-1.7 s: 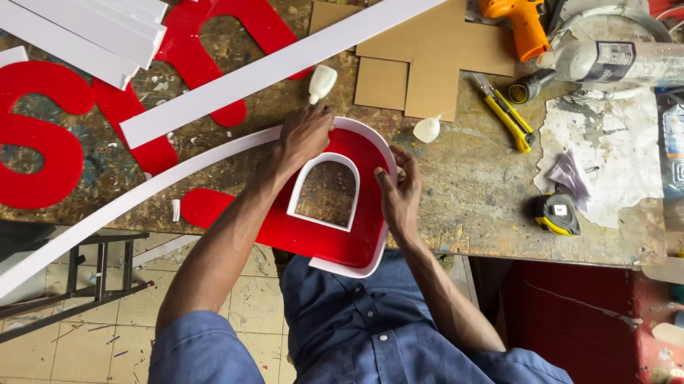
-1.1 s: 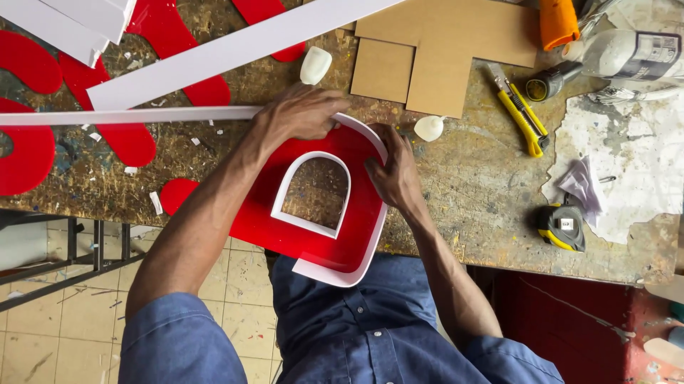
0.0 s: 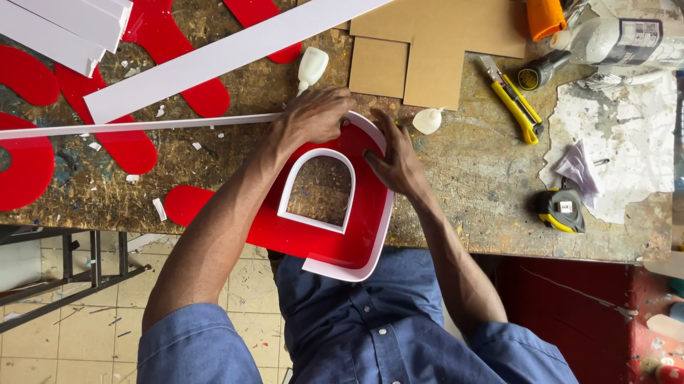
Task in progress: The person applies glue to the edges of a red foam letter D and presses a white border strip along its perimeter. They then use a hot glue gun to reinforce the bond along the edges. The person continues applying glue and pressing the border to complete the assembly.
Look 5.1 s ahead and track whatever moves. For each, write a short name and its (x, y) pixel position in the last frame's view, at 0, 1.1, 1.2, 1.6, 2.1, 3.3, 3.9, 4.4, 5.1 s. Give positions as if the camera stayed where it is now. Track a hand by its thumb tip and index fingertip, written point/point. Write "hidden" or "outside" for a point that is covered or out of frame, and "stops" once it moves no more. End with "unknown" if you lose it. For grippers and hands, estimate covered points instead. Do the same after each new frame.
small translucent glue bottle with thin nozzle: (427, 121) (427, 121) (427, 121) (427, 121) (427, 121) (377, 159) (372, 161) (373, 165) (378, 177)
left hand: (330, 118)/(341, 119) (333, 120)/(345, 118) (332, 119)/(343, 117) (336, 120)/(343, 118) (348, 123)/(349, 117) (341, 121)/(347, 120) (334, 116)/(345, 120) (335, 118)/(349, 113) (335, 116)/(352, 109)
right hand: (368, 156)/(371, 109) (368, 151)/(365, 112) (366, 150)/(363, 110) (366, 143)/(369, 117) (410, 135)/(463, 101) (363, 158)/(377, 149) (365, 162)/(374, 158) (369, 168)/(376, 163) (372, 173)/(379, 172)

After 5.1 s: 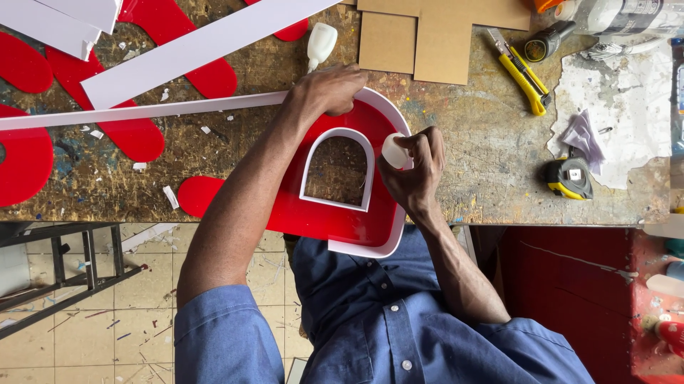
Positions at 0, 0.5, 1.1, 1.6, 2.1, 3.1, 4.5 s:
small translucent glue bottle with thin nozzle: (395, 151) (387, 137) (483, 109) (462, 91) stops
right hand: (389, 148)/(398, 145) (383, 141)/(389, 135) (471, 105)/(500, 106) (466, 108)/(493, 88) (364, 111)/(366, 78) (355, 108)/(360, 69) (365, 83)/(362, 68)

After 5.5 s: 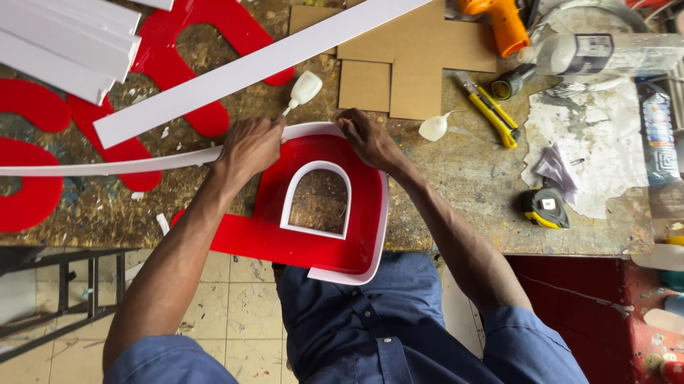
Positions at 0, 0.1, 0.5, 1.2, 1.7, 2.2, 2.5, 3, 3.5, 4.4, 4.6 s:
left hand: (275, 140)/(274, 137) (278, 145)/(280, 137) (291, 145)/(292, 139) (295, 138)/(297, 136) (291, 140)/(297, 139) stops
right hand: (338, 121)/(334, 122) (336, 121)/(334, 123) (336, 120)/(333, 125) (337, 118)/(332, 120) (336, 136)/(322, 125) (330, 136)/(318, 125) (327, 133)/(313, 119) (329, 137)/(316, 120) (329, 136)/(317, 117) (318, 137)/(310, 111) (318, 138)/(309, 110)

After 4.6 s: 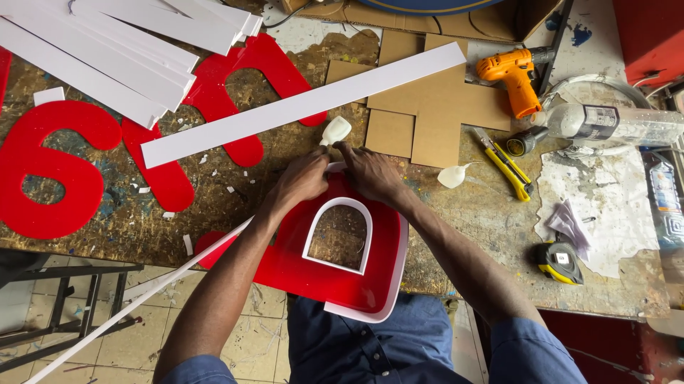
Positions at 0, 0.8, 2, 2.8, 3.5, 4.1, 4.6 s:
small translucent glue bottle with thin nozzle: (451, 176) (451, 176) (399, 183) (369, 185) (373, 189) (366, 191) (375, 193)
left hand: (318, 178)/(325, 173) (325, 177)/(328, 171) (324, 176)/(326, 177) (330, 179)/(328, 174) stops
right hand: (346, 175)/(340, 150) (378, 161)/(372, 141) (387, 187)/(398, 175) (359, 187)/(368, 176) (362, 189)/(371, 180) (358, 194)/(363, 183) (367, 191)/(372, 183)

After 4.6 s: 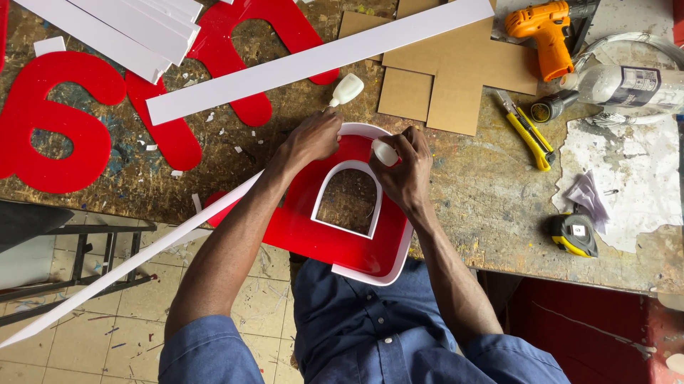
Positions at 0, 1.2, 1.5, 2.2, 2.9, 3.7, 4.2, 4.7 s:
small translucent glue bottle with thin nozzle: (385, 153) (426, 48) (422, 109) (471, 137) stops
right hand: (377, 151)/(383, 143) (413, 50)/(421, 32) (408, 117)/(416, 95) (488, 160)/(499, 142) (357, 119)/(352, 133) (357, 127)/(354, 122) (359, 134)/(350, 118) (359, 140)/(351, 112)

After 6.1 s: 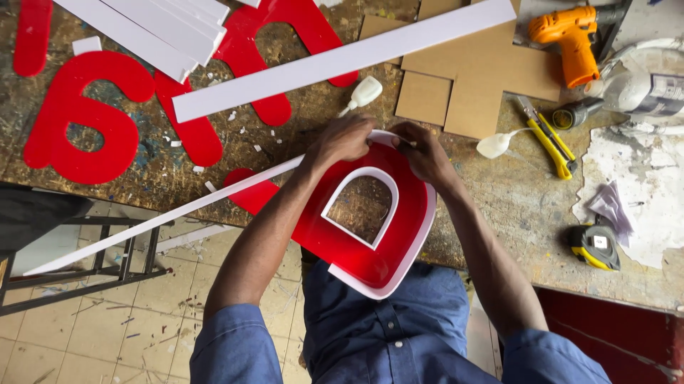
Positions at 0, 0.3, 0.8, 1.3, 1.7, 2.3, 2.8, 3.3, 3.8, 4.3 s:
red foam letter: (332, 243) (329, 240) (330, 243) (327, 242) (322, 240) (315, 232) stops
long white border strip: (297, 162) (299, 159) (305, 159) (287, 156) (326, 144) (342, 136) (346, 135) (349, 134) (355, 135) (359, 135)
left hand: (362, 143)/(369, 138) (365, 146)/(372, 140) (363, 151)/(368, 148) (352, 149)/(360, 143) (318, 159)/(318, 147) (339, 144)/(343, 137) (346, 145)/(348, 142) (349, 143)/(353, 139) stops
right hand: (386, 138)/(383, 134) (392, 142)/(393, 143) (375, 131)/(373, 135) (378, 132)/(376, 141) (383, 131)/(378, 140) (390, 130)/(381, 133) (392, 128)/(384, 131) (390, 129)/(388, 126) stops

